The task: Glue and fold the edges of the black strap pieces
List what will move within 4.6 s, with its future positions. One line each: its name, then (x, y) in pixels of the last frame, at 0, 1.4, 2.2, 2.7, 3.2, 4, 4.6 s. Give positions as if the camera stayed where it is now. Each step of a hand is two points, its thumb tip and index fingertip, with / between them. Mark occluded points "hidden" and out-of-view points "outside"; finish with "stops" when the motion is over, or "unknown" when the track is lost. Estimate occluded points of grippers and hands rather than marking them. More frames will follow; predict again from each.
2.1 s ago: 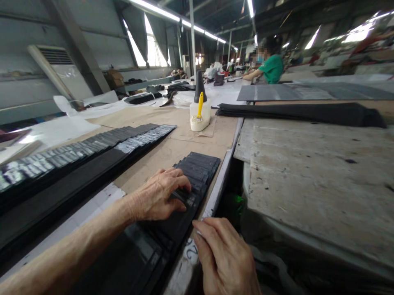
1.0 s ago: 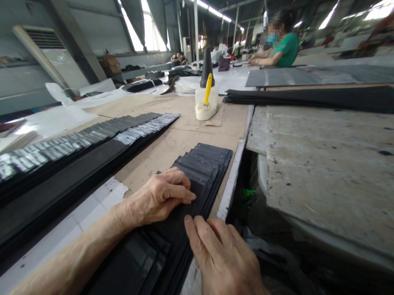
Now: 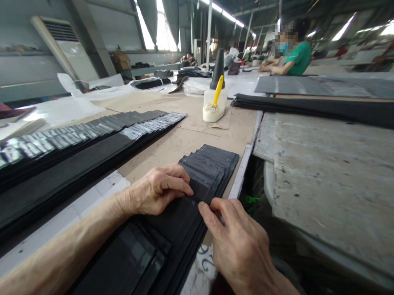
black strap piece: (182, 221) (168, 216) (165, 209) (170, 199) (164, 210) (166, 219) (177, 225)
left hand: (184, 191)/(197, 197) (169, 186)/(180, 195) (164, 182)/(170, 187) (168, 181)/(172, 192) (163, 184)/(171, 189) (165, 190)/(167, 192) (161, 217)/(166, 224)
right hand: (216, 215)/(201, 205) (191, 206)/(180, 199) (186, 199)/(174, 187) (186, 192)/(181, 195) (184, 194)/(175, 193) (193, 202)/(184, 203) (188, 187)/(175, 187)

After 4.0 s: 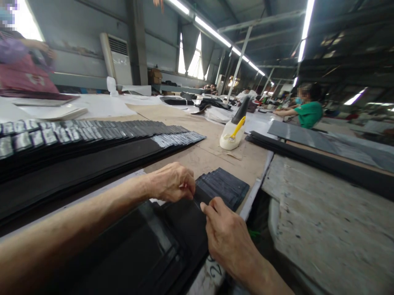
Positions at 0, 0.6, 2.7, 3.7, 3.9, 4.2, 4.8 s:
black strap piece: (185, 221) (195, 230) (199, 228) (199, 232) (202, 229) (194, 225) (188, 225)
left hand: (190, 197)/(191, 199) (188, 217)/(188, 225) (185, 220)/(191, 219) (185, 222)/(193, 217) unknown
right hand: (210, 214)/(200, 213) (206, 200)/(194, 197) (201, 195)/(186, 191) (199, 193)/(188, 193) (196, 193)/(197, 200) (195, 193)/(199, 203) (189, 197)/(199, 213)

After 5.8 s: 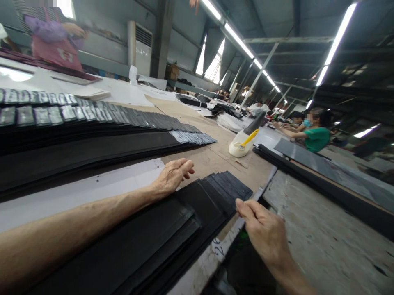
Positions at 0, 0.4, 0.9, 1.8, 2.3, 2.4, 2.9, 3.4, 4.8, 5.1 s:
black strap piece: hidden hidden hidden hidden (220, 195) (220, 195) (224, 210) (225, 211) (218, 208) (217, 208)
stack of folded black straps: (133, 246) (136, 247) (136, 229) (166, 217) (168, 220) (168, 222) (176, 218) stops
left hand: (194, 161)/(195, 169) (195, 149)/(199, 151) (175, 184)/(170, 169) unknown
right hand: (238, 199)/(238, 218) (177, 204)/(188, 208) (168, 222)/(182, 200) (207, 204)/(215, 195) (205, 211)/(201, 209) (207, 217)/(202, 215) (213, 221)/(209, 208) (207, 220)/(206, 207) (241, 219)/(232, 211) (239, 219)/(227, 212)

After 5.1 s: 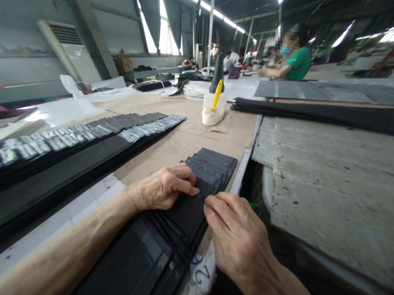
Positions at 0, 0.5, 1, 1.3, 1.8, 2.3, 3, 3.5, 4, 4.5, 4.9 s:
black strap piece: (186, 212) (183, 208) (179, 208) (175, 205) (176, 204) (187, 205) (176, 208) (191, 220) (193, 224) stops
left hand: (186, 187)/(201, 197) (180, 183)/(193, 192) (174, 184)/(190, 192) (174, 180)/(186, 187) (170, 182)/(180, 188) (167, 182)/(178, 190) (169, 189)/(174, 189) (174, 213)/(179, 214) (174, 212)/(174, 224) (173, 213)/(181, 216) (172, 215)/(174, 222)
right hand: (215, 217)/(201, 211) (203, 206)/(195, 198) (198, 199)/(187, 193) (194, 199)/(185, 202) (195, 197)/(183, 191) (229, 202)/(220, 211) (195, 202)/(189, 206) (197, 188)/(180, 187) (196, 192)/(178, 186) (200, 195)/(180, 193) (195, 189)/(179, 191)

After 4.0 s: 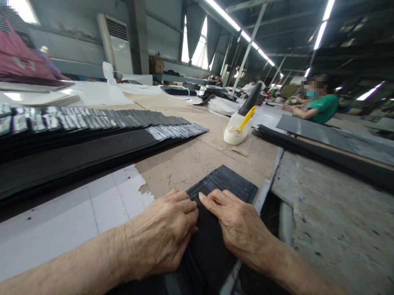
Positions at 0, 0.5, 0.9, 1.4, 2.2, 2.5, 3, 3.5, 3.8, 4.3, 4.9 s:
black strap piece: (210, 243) (207, 246) (212, 244) (210, 240) (204, 235) (193, 228) (189, 241) stops
black strap piece: hidden hidden hidden hidden hidden hidden (225, 219) (223, 221) (223, 222) (227, 226) (227, 228)
left hand: (198, 226)/(193, 237) (197, 227)/(199, 230) (195, 228)/(194, 235) (194, 226)/(195, 234) (194, 196)/(189, 203) (190, 192)/(187, 199) (224, 207)/(233, 201) (230, 210)/(238, 208) (232, 209)/(242, 211) (233, 210)/(248, 222) (225, 207)/(246, 227)
right hand: (216, 209)/(198, 198) (220, 214)/(198, 205) (218, 207)/(200, 204) (199, 197)/(212, 212) (228, 228)/(243, 259) (216, 226)/(232, 253) (232, 252)/(216, 235) (239, 248)/(228, 228) (251, 249)/(242, 225) (246, 248)/(246, 225) (263, 249)/(259, 233)

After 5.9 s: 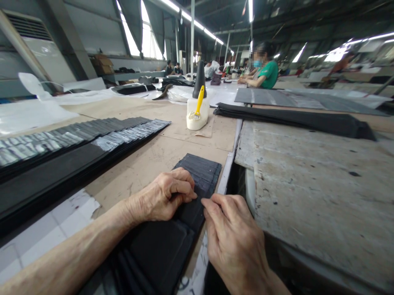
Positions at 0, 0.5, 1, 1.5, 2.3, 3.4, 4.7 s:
black strap piece: (190, 213) (184, 205) (179, 206) (178, 204) (175, 203) (182, 216) (186, 214)
left hand: (189, 194)/(196, 202) (184, 190)/(189, 189) (181, 188)/(186, 193) (176, 184)/(179, 185) (174, 184)/(174, 189) (168, 232)/(174, 223) (170, 234)/(176, 215)
right hand: (212, 211)/(201, 202) (206, 210)/(193, 205) (194, 200)/(184, 204) (193, 198)/(187, 205) (187, 193)/(178, 194) (182, 192)/(169, 187) (179, 197)/(180, 201)

